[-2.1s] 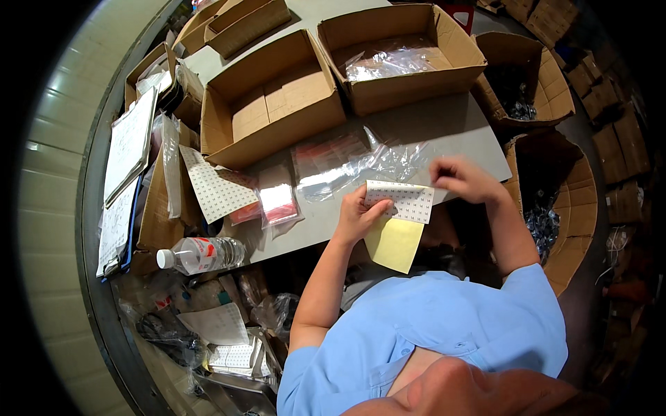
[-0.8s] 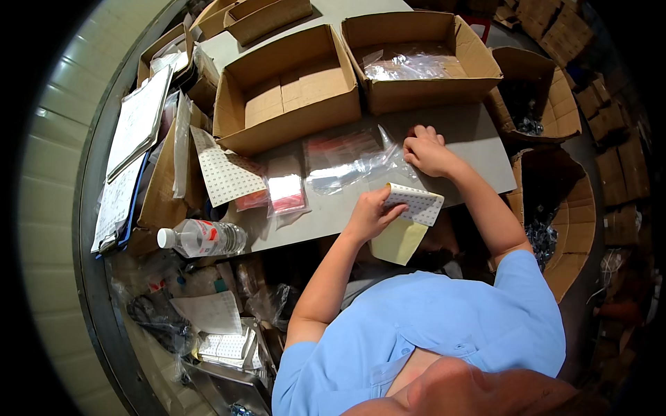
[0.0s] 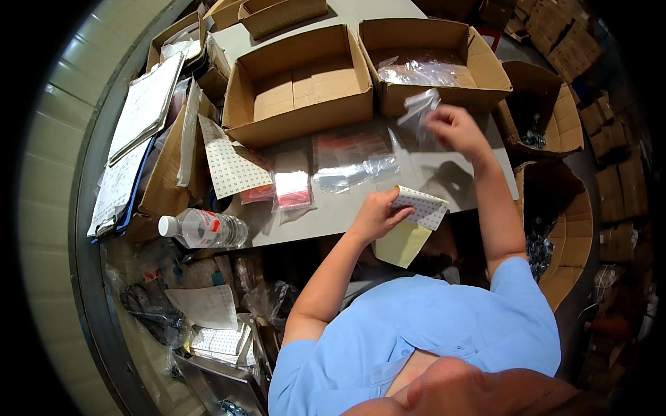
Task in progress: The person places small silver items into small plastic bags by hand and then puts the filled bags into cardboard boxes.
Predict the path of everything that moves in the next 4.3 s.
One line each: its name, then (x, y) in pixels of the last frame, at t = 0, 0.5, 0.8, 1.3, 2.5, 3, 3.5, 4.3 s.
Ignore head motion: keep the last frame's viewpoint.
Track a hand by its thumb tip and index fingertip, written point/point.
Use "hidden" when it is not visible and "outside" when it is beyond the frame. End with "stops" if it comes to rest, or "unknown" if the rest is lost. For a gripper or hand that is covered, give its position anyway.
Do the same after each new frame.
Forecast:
small clear zip bag: hidden hidden hidden hidden (391, 154) (385, 156) (374, 164) (418, 155)
right hand: (433, 122)/(433, 121) (424, 130)/(422, 119) (426, 194)/(423, 186) (428, 189)/(431, 182) (416, 153)/(420, 137) (393, 153)/(397, 139) (379, 158)/(380, 150) (424, 157)/(426, 136)

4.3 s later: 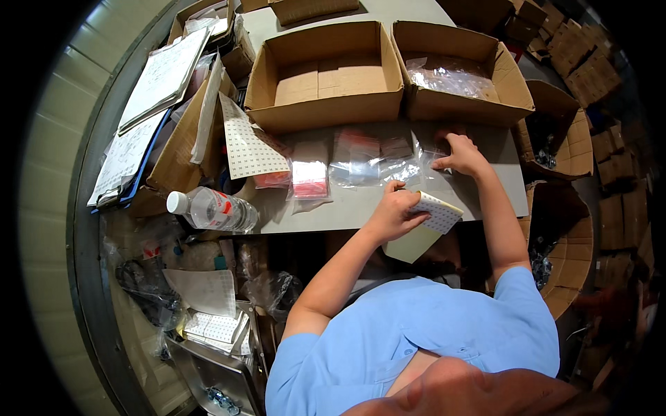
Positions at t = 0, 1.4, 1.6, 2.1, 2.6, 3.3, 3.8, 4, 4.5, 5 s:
small clear zip bag: (396, 161) (396, 161) (396, 161) (396, 161) (396, 161) (396, 161) (416, 170) (408, 170) stops
right hand: (438, 163)/(442, 143) (429, 201)/(432, 195) (429, 200)/(433, 195) (431, 202)/(434, 196) (434, 177)/(433, 168) (448, 167)/(454, 147) (419, 172)/(423, 151) (417, 175)/(417, 158) (411, 160)/(415, 155) (402, 167)/(408, 157)

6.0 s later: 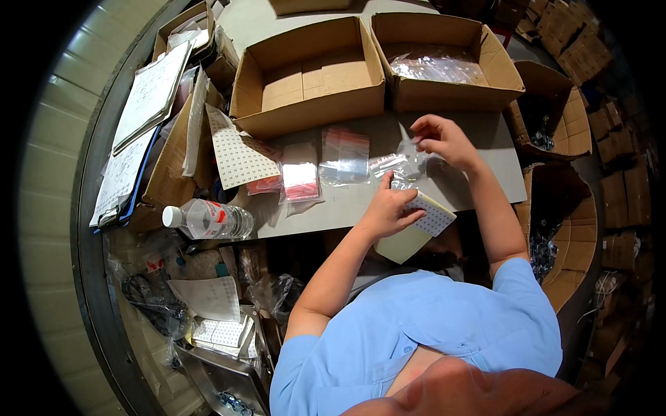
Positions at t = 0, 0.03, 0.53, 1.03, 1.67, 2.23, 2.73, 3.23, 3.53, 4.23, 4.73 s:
small clear zip bag: (415, 153) (418, 152) (440, 145) (451, 97) hidden hidden hidden hidden hidden hidden hidden
small clear zip bag: (391, 170) (391, 170) (393, 170) (393, 170) (393, 170) (391, 170) (427, 91) hidden hidden hidden hidden
bunch of clear zip bags: hidden hidden hidden hidden hidden hidden hidden hidden hidden (349, 155) (370, 154)
right hand: (422, 147)/(412, 131) (424, 144)/(415, 128) (437, 145)/(441, 137) (455, 92)/(460, 83) (415, 195)/(419, 189) (409, 170)/(414, 165) (441, 88)/(444, 81) (391, 157)/(394, 146) (398, 166)/(397, 158) (387, 146)/(381, 118) (375, 147)/(366, 133)

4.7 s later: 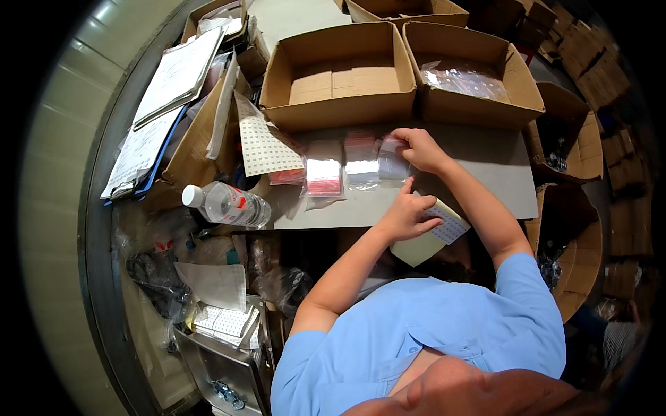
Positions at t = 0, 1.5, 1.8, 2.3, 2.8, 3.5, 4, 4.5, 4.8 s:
bunch of clear zip bags: (393, 158) (424, 167) (436, 172) (437, 170) (437, 170) (437, 170) (437, 170) (430, 169) (431, 168)
left hand: (438, 223)/(426, 214) (436, 222)/(424, 215) (434, 215)/(427, 206) (426, 206)/(425, 193) (425, 204)/(426, 195) (423, 203)/(426, 197) (426, 203)/(426, 198) (432, 215)/(430, 209) (436, 219)/(430, 213)
right hand: (399, 151)/(391, 137) (442, 163)/(446, 142) (459, 176)/(462, 159) (453, 207)/(456, 190) (455, 211)/(457, 195) (456, 204)/(456, 195) (460, 204)/(464, 196) (444, 175)/(439, 161) (437, 177)/(445, 153)

